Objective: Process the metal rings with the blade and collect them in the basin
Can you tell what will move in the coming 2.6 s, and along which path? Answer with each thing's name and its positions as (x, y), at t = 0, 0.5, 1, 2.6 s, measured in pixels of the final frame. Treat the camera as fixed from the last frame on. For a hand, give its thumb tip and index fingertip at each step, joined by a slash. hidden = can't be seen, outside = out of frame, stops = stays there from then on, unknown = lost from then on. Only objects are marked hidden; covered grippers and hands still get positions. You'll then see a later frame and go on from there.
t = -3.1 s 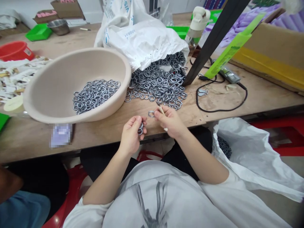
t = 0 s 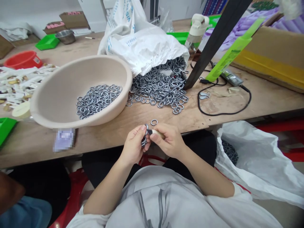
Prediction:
small blade with white handle: (152, 132) (153, 136) (156, 119) (153, 133)
bunch of metal rings: (144, 141) (145, 145) (145, 149) (144, 142)
metal ring: (146, 128) (149, 131) (150, 138) hidden
metal ring: (154, 122) (154, 122) (153, 122) (147, 129)
left hand: (148, 125)/(147, 137) (149, 128)/(148, 139) (149, 133)/(148, 147) (149, 126)/(147, 137)
right hand: (150, 133)/(152, 138) (150, 138)/(157, 145) (152, 122)/(154, 124) (149, 135)/(155, 141)

